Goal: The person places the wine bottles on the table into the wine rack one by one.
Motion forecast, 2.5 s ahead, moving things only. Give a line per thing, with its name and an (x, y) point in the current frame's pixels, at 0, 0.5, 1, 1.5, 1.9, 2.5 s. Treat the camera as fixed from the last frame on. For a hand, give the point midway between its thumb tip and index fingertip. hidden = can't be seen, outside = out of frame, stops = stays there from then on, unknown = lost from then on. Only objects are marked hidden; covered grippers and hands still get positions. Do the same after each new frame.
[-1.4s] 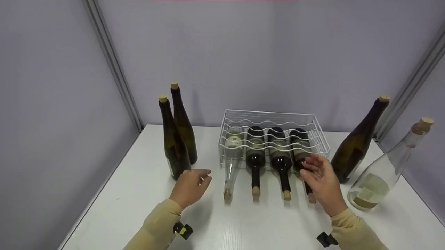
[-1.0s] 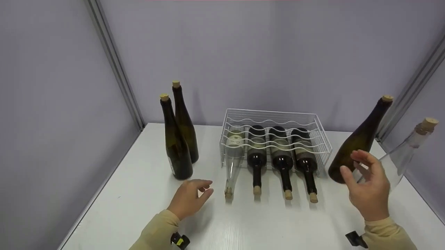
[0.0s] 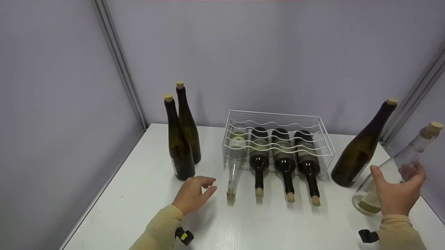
clear glass wine bottle with cork: (391, 175) (390, 174) (388, 173) (385, 174) (375, 167) hidden
right hand: (392, 164) (381, 172) (378, 173) (375, 174) (362, 171) unknown

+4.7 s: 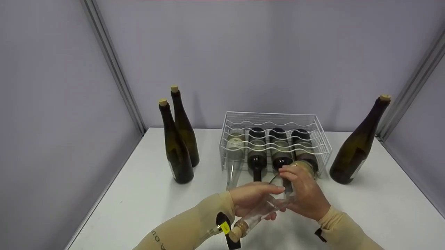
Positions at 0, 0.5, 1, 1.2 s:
clear glass wine bottle with cork: (276, 194) (274, 192) (268, 188) (265, 182)
left hand: (285, 194) (281, 189) (269, 179) (265, 174)
right hand: (276, 188) (276, 185) (282, 182) (290, 173)

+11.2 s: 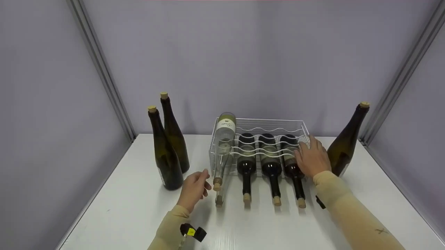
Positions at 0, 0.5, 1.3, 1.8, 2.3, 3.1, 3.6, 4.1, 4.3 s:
dark tapered wine bottle with cork: (344, 146) (344, 146) (344, 146) (342, 149) (340, 150) (343, 150) (342, 143) (327, 143) (317, 146)

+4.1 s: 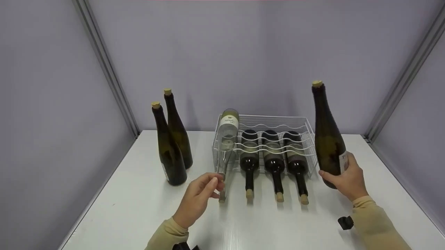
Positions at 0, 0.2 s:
dark tapered wine bottle with cork: (329, 140) (319, 142)

